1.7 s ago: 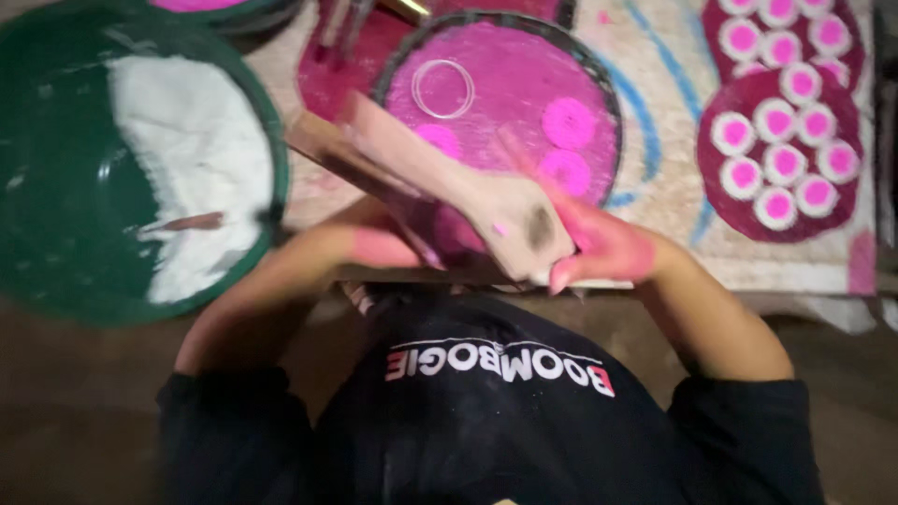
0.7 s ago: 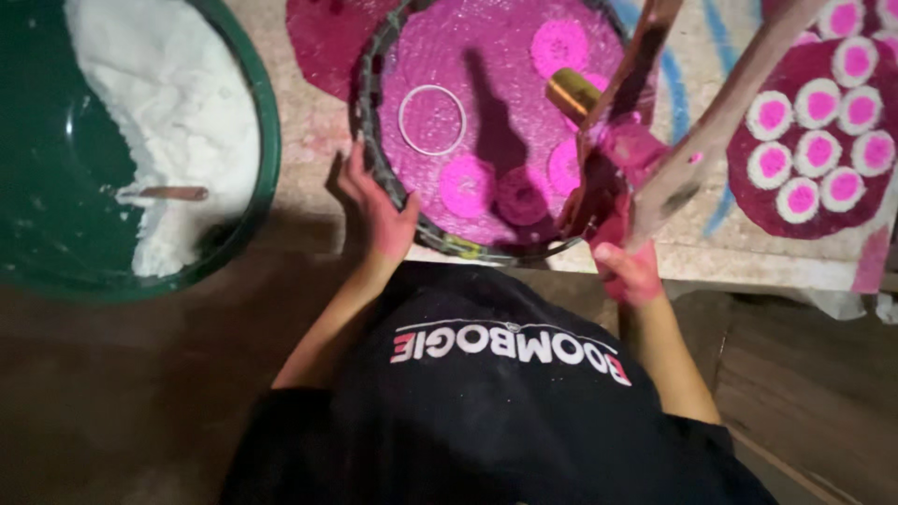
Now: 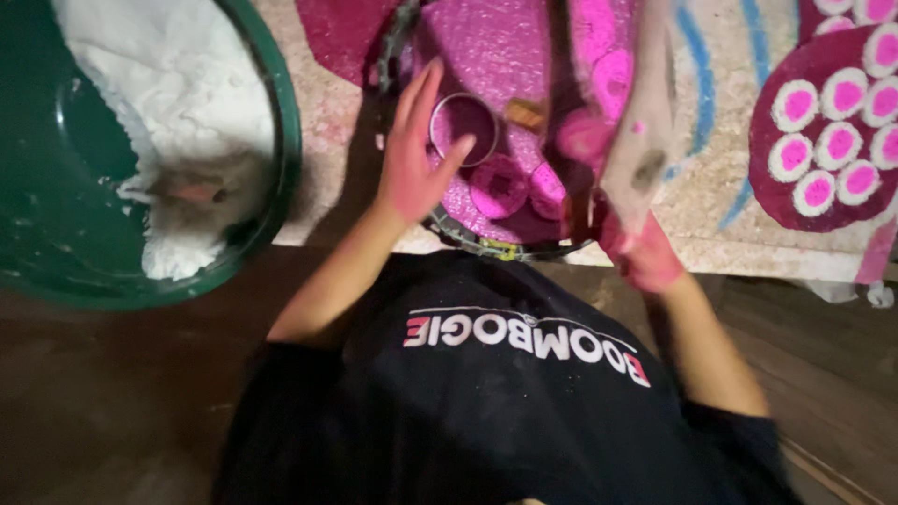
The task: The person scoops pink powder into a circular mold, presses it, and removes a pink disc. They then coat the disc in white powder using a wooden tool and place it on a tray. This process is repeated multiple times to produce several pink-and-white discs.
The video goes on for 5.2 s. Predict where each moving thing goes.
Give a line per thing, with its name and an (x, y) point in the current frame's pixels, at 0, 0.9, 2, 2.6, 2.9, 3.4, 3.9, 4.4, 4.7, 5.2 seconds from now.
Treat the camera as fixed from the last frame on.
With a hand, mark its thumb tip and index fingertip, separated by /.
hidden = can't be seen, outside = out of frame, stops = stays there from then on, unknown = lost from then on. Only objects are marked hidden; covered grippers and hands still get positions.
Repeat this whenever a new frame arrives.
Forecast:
large wooden lever press with brass nozzle: (596, 133) (522, 115) (494, 93) (681, 139) (692, 159) (714, 185) (630, 170) (560, 79) (557, 90) (559, 69)
white ring mold: (463, 129) (463, 129) (463, 129) (470, 132) (479, 134) (542, 103) (537, 112) stops
left hand: (460, 134)/(447, 68) (377, 6)/(411, 4) unknown
right hand: (622, 241)/(582, 193) (596, 138)/(576, 139) (549, 134)/(541, 164) (739, 224)/(655, 188) (730, 248)/(666, 210) (733, 279)/(675, 213) (671, 245)/(607, 232) (616, 110)/(605, 168) (609, 118)/(601, 171) (601, 108)/(590, 130)

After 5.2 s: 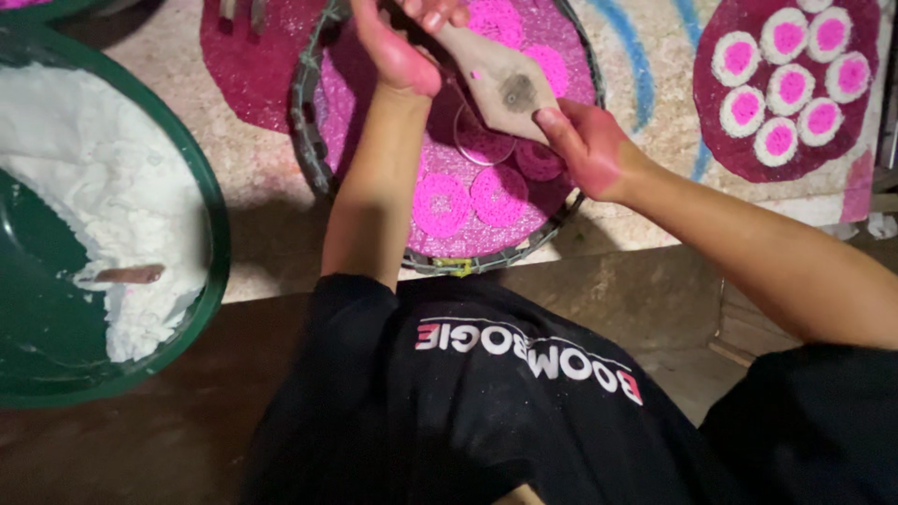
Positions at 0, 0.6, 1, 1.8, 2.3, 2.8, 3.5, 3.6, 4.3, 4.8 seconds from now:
large wooden lever press with brass nozzle: (494, 84) (633, 63) (714, 117) (566, 94) (425, 48) (436, 37) outside outside (725, 112) (588, 137)
white ring mold: (485, 133) (485, 133) (492, 132) (418, 97) (418, 97) (418, 97) (418, 97) (418, 97) (397, 17) (390, 14)
left hand: outside/(403, 13) (490, 37)/(498, 3) (489, 172)/(498, 69) (423, 45)/outside outside outside outside outside (412, 65)/outside (489, 174)/(504, 97)
right hand: (542, 115)/(540, 134) (684, 95)/(654, 136) (757, 175)/(664, 171) (617, 131)/(570, 160) (477, 57)/(500, 91) (480, 51)/(507, 70) (548, 10)/(567, 45) (588, 5)/(588, 39) (721, 191)/(666, 187) (619, 246)/(605, 219)

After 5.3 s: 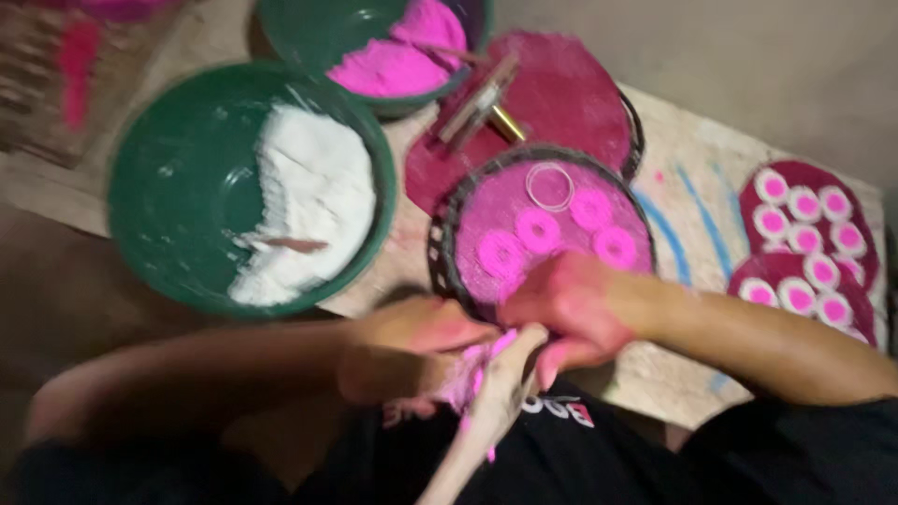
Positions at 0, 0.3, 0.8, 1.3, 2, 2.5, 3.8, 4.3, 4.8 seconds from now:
large wooden lever press with brass nozzle: (480, 386) (290, 418) (64, 145) (183, 125) (163, 123) (132, 107) (181, 113) (165, 109) (112, 86)
wooden spatula stained with pink dough: (442, 50) (442, 50) (442, 50) (408, 41) (349, 45) (388, 90) (336, 141) (331, 139) (326, 112)
left hand: (443, 409)/(493, 362) (292, 379)/(316, 360) (46, 183)/(93, 149) (197, 165)/(200, 154) (181, 169)/(177, 151) (161, 146)/(165, 140) (216, 148)/(202, 105) (182, 138)/(154, 74) (139, 101)/(100, 35)
right hand: (541, 400)/(529, 334) (351, 412)/(372, 367) (261, 83)/(250, 69) (377, 29)/(400, 24) (350, 32)/(339, 32) (363, 77)/(341, 62) (263, 134)/(232, 106) (249, 132)/(211, 102) (275, 92)/(244, 65)

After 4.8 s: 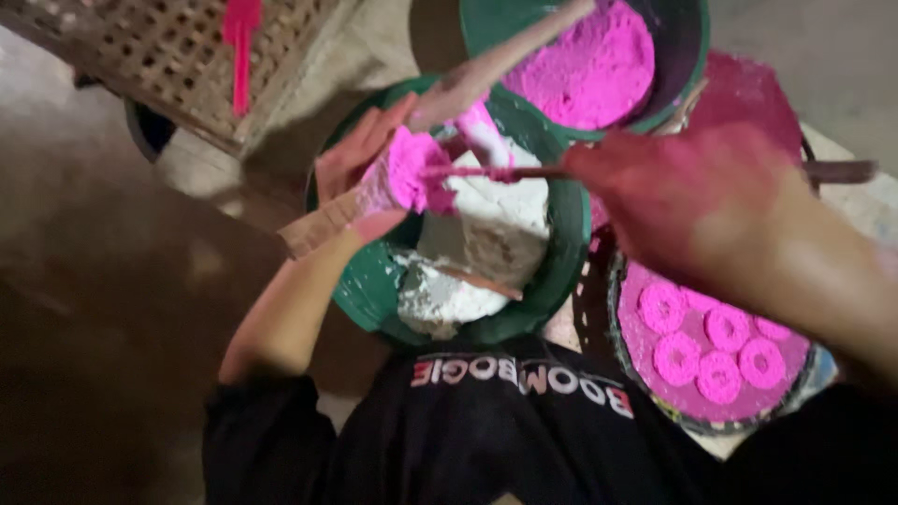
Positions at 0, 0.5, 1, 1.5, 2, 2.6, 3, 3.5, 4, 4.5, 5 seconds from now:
large wooden lever press with brass nozzle: (410, 154) (367, 117) (378, 118) (362, 91) (538, 179) (538, 294) (655, 291) outside outside outside (874, 306)
round black-rimmed tray with pink liner: (713, 320) (713, 320) (713, 320) (713, 320) (713, 320) (713, 320) (713, 320) (755, 302) (786, 316) (891, 332) (891, 332)
wooden spatula stained with pink dough: (558, 173) (531, 151) (490, 179) (470, 187) (540, 153) (621, 113) (621, 113) (621, 113) hidden hidden hidden
left hand: (424, 168)/(416, 109) (425, 143)/(392, 106) (413, 121)/(348, 47) (391, 106)/(353, 53) (486, 244)/(518, 217) (538, 292)/(553, 276) (617, 325)/(654, 296) (707, 217)/(711, 203) (665, 292)/(660, 268) (761, 282)/(726, 233) (797, 208)/(834, 229)
right hand: (611, 207)/(579, 172) (572, 194)/(559, 147) (507, 212)/(488, 176) (510, 208)/(488, 179) (613, 129)/(644, 37) (586, 318)/(585, 303) (720, 397)/(670, 349) outside outside outside/(874, 396) outside/(874, 360)

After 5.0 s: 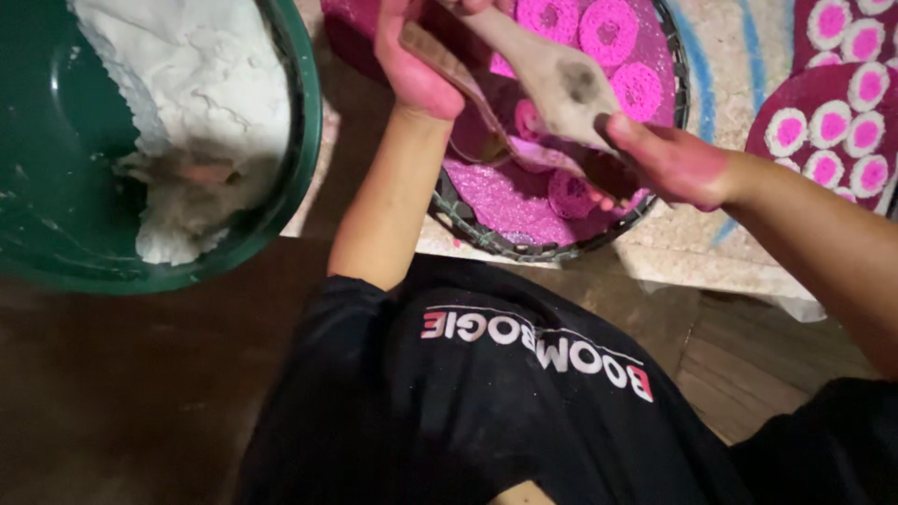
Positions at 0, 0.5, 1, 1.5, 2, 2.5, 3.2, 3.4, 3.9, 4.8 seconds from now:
large wooden lever press with brass nozzle: (540, 91) (509, 93) (499, 70) (533, 50) (562, 45) (643, 126) (704, 187) (705, 180) (686, 167) (539, 142)
white ring mold: (477, 135) (477, 135) (477, 135) (477, 135) (477, 135) (480, 148) (458, 153) stops
round black-rimmed tray with pink liner: (550, 119) (550, 119) (550, 119) (550, 119) (550, 119) (550, 119) (550, 119) (541, 134) (548, 127) (528, 137)
left hand: outside (374, 10)/(405, 12) unknown
right hand: (618, 118)/(586, 145) (567, 129)/(569, 162) (544, 116)/(540, 132) (581, 93)/(591, 133) (595, 100)/(582, 117) (677, 189)/(602, 166) (715, 250)/(643, 206) (711, 245)/(637, 210) (704, 227)/(634, 189) (606, 170)/(570, 209)

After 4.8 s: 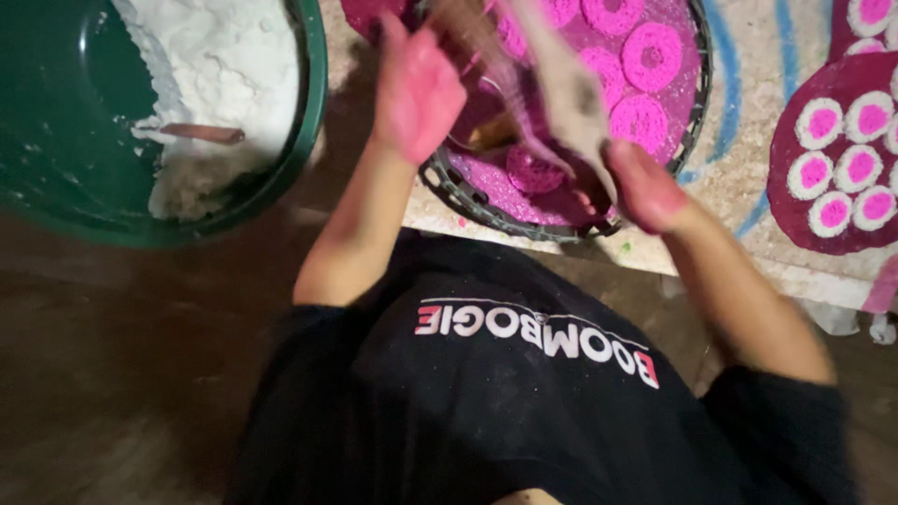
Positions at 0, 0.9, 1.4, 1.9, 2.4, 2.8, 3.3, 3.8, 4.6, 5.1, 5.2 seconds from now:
large wooden lever press with brass nozzle: (547, 98) (475, 68) (450, 76) (515, 26) outside outside outside outside hidden hidden hidden
white ring mold: (477, 115) (477, 115) (477, 115) (477, 115) (461, 132) (395, 126) (324, 169) (252, 158) hidden hidden hidden
small wooden lever press with brass nozzle: hidden hidden hidden hidden hidden outside outside outside (237, 62) (260, 82) (204, 76)
left hand: (426, 53)/(447, 12) outside/(374, 23) outside/(343, 28) unknown
right hand: (616, 140)/(577, 184) (535, 83)/(560, 115) (508, 91)/(522, 114) (580, 37)/(596, 56) outside/(673, 5) outside outside outside (492, 86)/(504, 129) (480, 92)/(496, 111) (469, 88)/(483, 104)

